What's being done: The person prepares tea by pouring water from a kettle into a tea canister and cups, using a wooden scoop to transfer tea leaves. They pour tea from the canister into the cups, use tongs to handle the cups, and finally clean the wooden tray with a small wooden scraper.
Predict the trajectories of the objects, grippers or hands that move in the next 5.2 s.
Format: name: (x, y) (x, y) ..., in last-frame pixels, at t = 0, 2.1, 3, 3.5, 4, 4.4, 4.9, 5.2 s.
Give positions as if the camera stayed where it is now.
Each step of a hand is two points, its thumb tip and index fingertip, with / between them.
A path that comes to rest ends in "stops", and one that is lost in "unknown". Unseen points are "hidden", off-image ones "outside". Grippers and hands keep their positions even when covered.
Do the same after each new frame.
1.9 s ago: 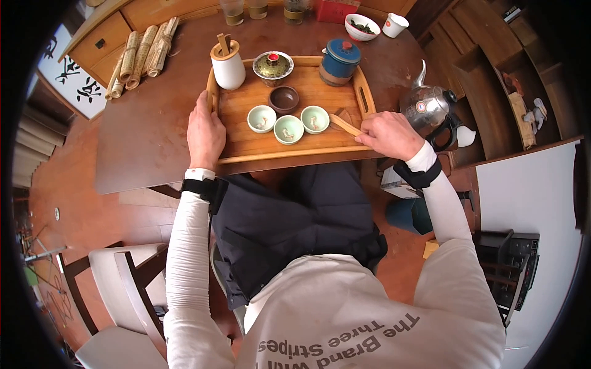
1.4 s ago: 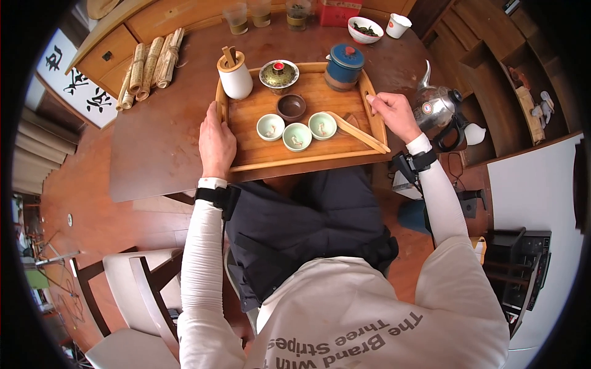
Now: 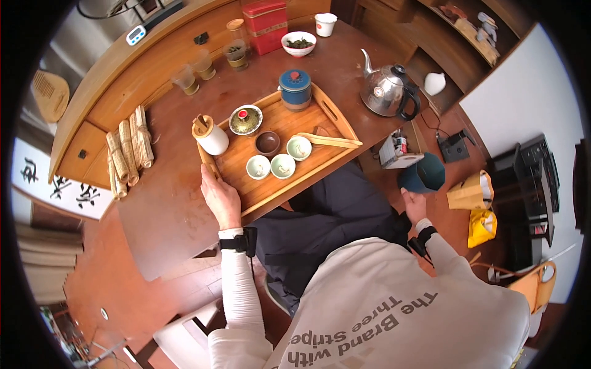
left hand: (221, 180)/(204, 164) (207, 182)/(196, 169) (218, 180)/(202, 165) stops
right hand: (402, 190)/(408, 201) (399, 210)/(398, 222) (358, 109)/(363, 100) (295, 103)/(283, 68) (312, 98)/(307, 64) (313, 159)/(304, 131) (409, 90)/(420, 80) (358, 99)/(367, 69)

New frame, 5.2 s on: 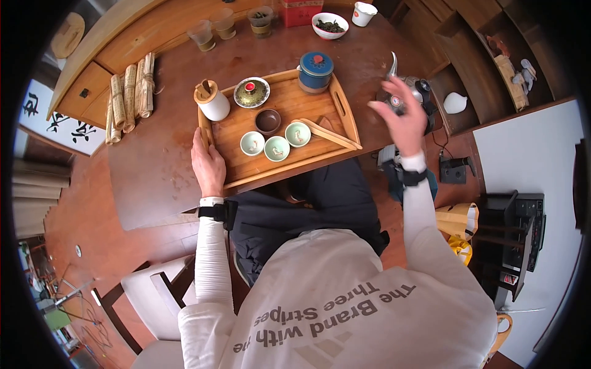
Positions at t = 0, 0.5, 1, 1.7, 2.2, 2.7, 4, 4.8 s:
steel gooseneck kettle: (409, 98) (409, 98) (409, 98) (405, 96) (399, 110) (338, 124) (350, 114) (435, 67)
right hand: (372, 105)/(391, 78) (307, 87)/(309, 47) (437, 113)/(444, 111) (428, 101)/(427, 110) (440, 102)/(436, 97) (356, 120)/(365, 112) (366, 109)/(377, 100) (471, 77)/(469, 96)

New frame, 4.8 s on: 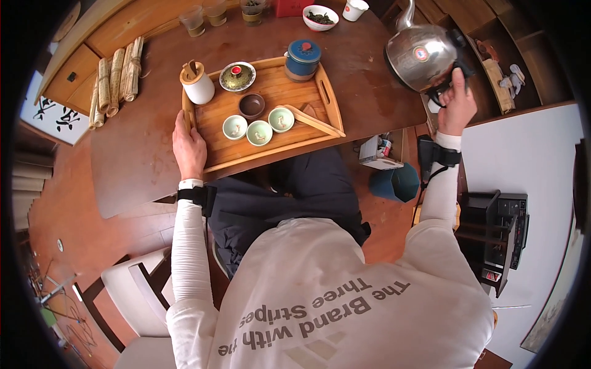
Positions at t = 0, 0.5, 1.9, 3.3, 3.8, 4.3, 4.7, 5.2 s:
wooden tea tongs: (316, 123) (316, 123) (313, 102) (275, 158) (279, 150) (278, 144) (308, 114) (309, 125)
steel gooseneck kettle: (423, 58) (385, 83) stops
left hand: (193, 128)/(181, 110) (192, 130)/(180, 112) (192, 129)/(180, 111) (265, 139)/(281, 137) (267, 143)/(282, 135) (278, 139)/(290, 135) (348, 252)/(354, 260) (345, 338)/(345, 336)
right hand: (458, 70)/(455, 88) (403, 86)/(400, 91) (325, 112)/(317, 112) (287, 156)/(271, 163) (290, 158)/(280, 161) (292, 160)/(288, 149) (319, 136)/(316, 127) (325, 140)/(316, 121)

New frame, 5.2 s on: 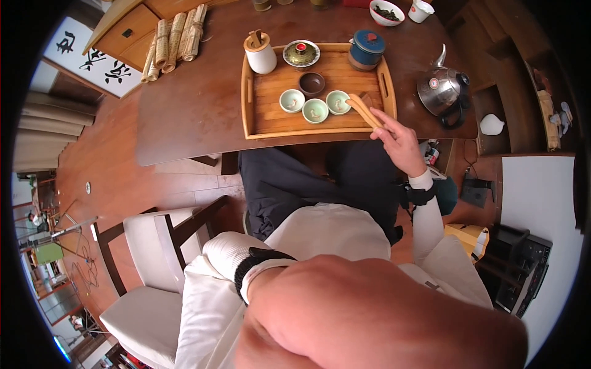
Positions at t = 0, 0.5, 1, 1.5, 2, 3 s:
wooden tea tongs: (366, 113) (361, 116) (357, 116) (353, 112) (354, 106) (333, 85)
pale green teacup: (338, 102) (338, 102) (338, 102) (339, 103) (337, 97) (314, 77)
left hand: (375, 307)/(373, 307) (252, 120)/(262, 125) (249, 96)/(246, 91) stops
right hand: (379, 130)/(373, 110) (377, 130)/(366, 110) (373, 124)/(359, 111) (371, 118)/(360, 105) (372, 109)/(365, 102) (343, 97)/(335, 96)

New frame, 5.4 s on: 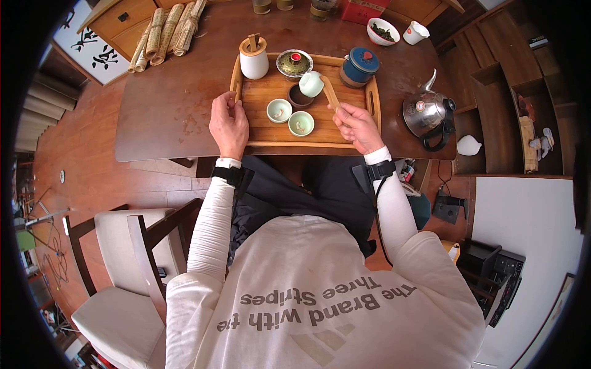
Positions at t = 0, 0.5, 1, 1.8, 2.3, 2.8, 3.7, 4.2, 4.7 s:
wooden tea tongs: (331, 96) (348, 88) (344, 120) (321, 106) (315, 133) (313, 134) (323, 97) (327, 96) (328, 96)
pale green teacup: (311, 84) (328, 75) (331, 109) (324, 109) stops
pale green teacup: (301, 124) (301, 124) (301, 124) (301, 124) (301, 124) (302, 123) (304, 87) (310, 85) (311, 84)
right hand: (338, 109)/(328, 107) (353, 105)/(344, 101) (360, 128)/(357, 118) (341, 112)/(335, 103) (335, 137)/(328, 127) (332, 138)/(332, 133) (335, 111)/(325, 109) (339, 110)/(326, 112) (340, 109)/(326, 111)

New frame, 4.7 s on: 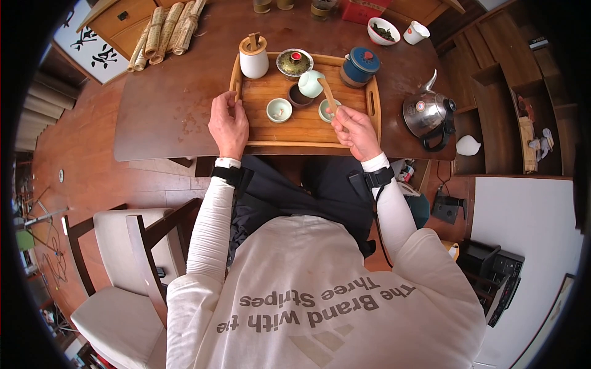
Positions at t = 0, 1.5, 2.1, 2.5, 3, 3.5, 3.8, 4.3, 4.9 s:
wooden tea tongs: (329, 96) (318, 134) (295, 119) (291, 119) (318, 88) (329, 93) (333, 94) stops
pale green teacup: (311, 84) (304, 123) stops
pale green teacup: (279, 110) (279, 110) (279, 110) (280, 110) (297, 75) (311, 80) stops
right hand: (340, 109)/(326, 111) (335, 139)/(334, 132) (313, 123)/(314, 116) (310, 122)/(309, 116) (332, 103)/(327, 95) (339, 108)/(325, 108) (343, 106)/(327, 107) unknown

